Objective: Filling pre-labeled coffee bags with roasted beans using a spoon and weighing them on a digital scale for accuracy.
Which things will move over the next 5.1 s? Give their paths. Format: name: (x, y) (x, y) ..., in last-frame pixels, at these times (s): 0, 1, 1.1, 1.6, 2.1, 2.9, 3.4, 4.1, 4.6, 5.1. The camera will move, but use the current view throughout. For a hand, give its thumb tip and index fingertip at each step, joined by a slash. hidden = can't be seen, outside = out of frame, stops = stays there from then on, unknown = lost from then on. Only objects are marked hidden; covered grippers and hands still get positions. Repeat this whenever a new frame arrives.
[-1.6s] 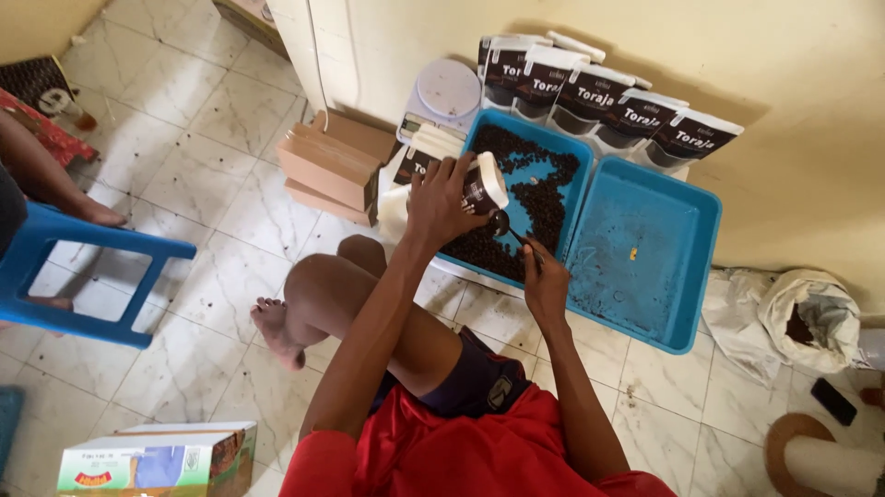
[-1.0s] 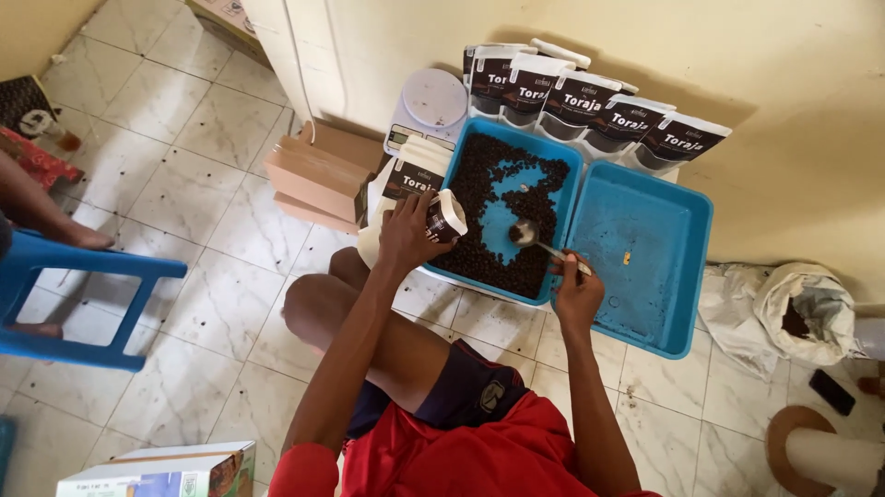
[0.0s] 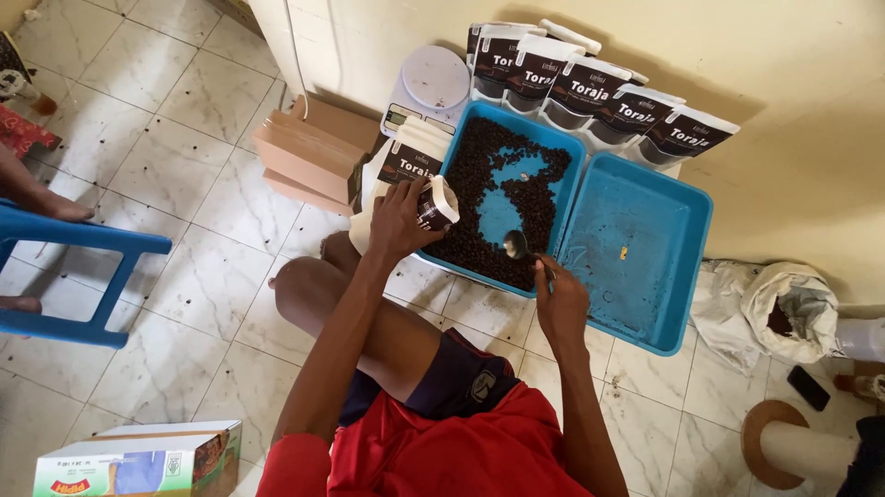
open brown and white Toraja coffee bag: (426, 206) (429, 208) (430, 209) (435, 211) (426, 204) (434, 202) (435, 205) (432, 210) (435, 206) (422, 180)
metal spoon: (530, 257) (512, 230) (514, 232) (518, 218) (529, 218) (507, 173) (511, 231) (526, 220) (545, 215) (541, 207)
left hand: (443, 233)/(426, 178) (446, 234)/(431, 181) (446, 236)/(432, 182) (449, 238)/(436, 181) (445, 231)/(426, 175) (446, 231)/(429, 175) (448, 233)/(432, 177) (447, 236)/(431, 179) (447, 232)/(431, 178) (452, 200)/(406, 148)
right hand: (539, 262)/(540, 250) (544, 241)/(534, 233) (546, 242)/(535, 234) (543, 234)/(534, 219) (533, 226)/(535, 211) (515, 188)/(506, 177) (528, 247)/(520, 232) (557, 229)/(547, 223) (562, 225)/(555, 214) (561, 234)/(560, 217)

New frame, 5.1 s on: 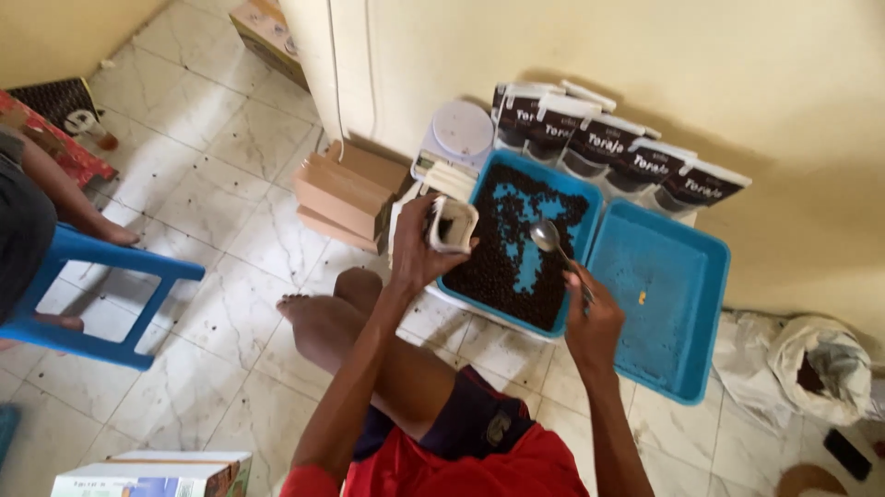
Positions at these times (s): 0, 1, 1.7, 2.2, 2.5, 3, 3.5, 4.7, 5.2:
open brown and white Toraja coffee bag: (449, 225) (408, 209) (425, 241) (455, 208) (429, 211) (427, 239) (435, 243) stops
metal spoon: (561, 255) (551, 264) (557, 265) (560, 265) (551, 256) (524, 254) (532, 267) (538, 278) (526, 269)
left hand: (476, 245)/(436, 195) (461, 223)/(404, 185) (480, 251)/(423, 192) (472, 232)/(437, 152) (436, 243)/(418, 189) (436, 266)/(430, 212) (449, 271)/(439, 213) (450, 272)/(443, 214) (453, 276)/(446, 215)
right hand: (580, 283)/(579, 266) (557, 283)/(558, 266) (563, 283)/(565, 266) (563, 280)/(564, 264) (554, 265)/(552, 250) (529, 261)/(523, 249) (550, 289)/(547, 274) (546, 291)/(545, 276) (539, 285)/(535, 271)

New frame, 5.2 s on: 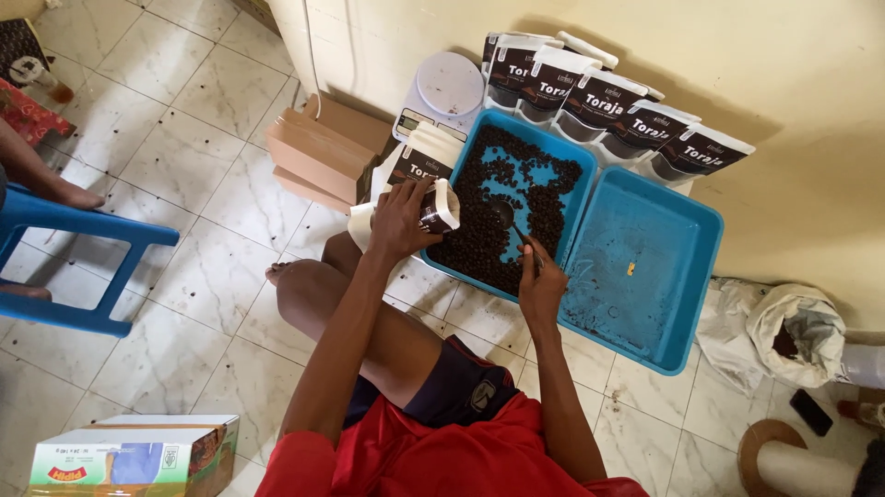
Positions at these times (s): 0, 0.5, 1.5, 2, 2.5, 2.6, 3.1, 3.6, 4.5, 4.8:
metal spoon: (519, 232) (540, 239) (527, 227) (537, 250) (525, 237) (525, 233) (551, 239) (529, 230) (525, 237) (535, 237)
right hand: (532, 248)/(528, 234) (566, 253)/(559, 244) (543, 250)/(540, 232) (547, 257)/(544, 247) (543, 247)/(536, 236) (549, 246)/(542, 236) (574, 250)/(569, 241) (546, 248)/(544, 234) (551, 248)/(541, 238) (565, 251)/(556, 245)

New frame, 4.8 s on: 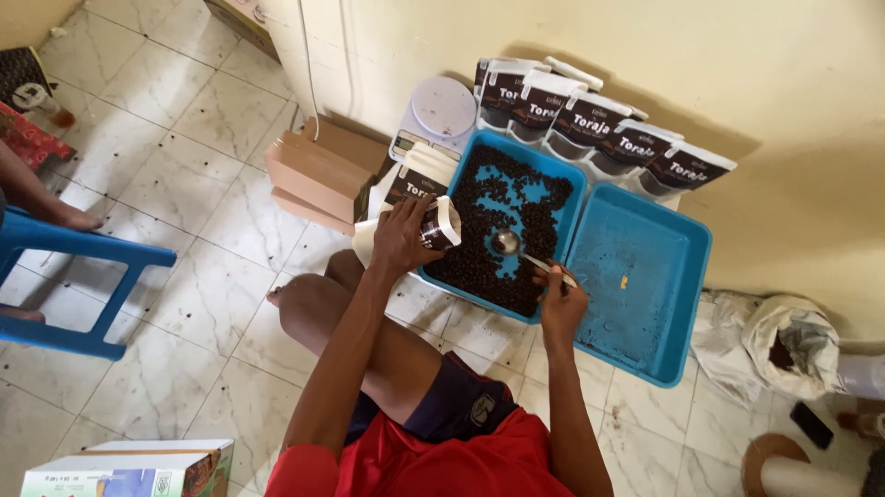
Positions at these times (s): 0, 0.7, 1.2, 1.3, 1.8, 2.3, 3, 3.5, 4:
metal spoon: (531, 258) (532, 254) (523, 266) (518, 259) (518, 250) (551, 255) (525, 275) (519, 266) (522, 245)
right hand: (561, 271)/(552, 266) (548, 270)/(546, 256) (533, 270)/(531, 261) (530, 262)/(526, 253) (542, 255)/(535, 250) (575, 262)/(568, 253) (538, 287)/(540, 276) (538, 272)/(534, 264) (545, 250)/(537, 245)

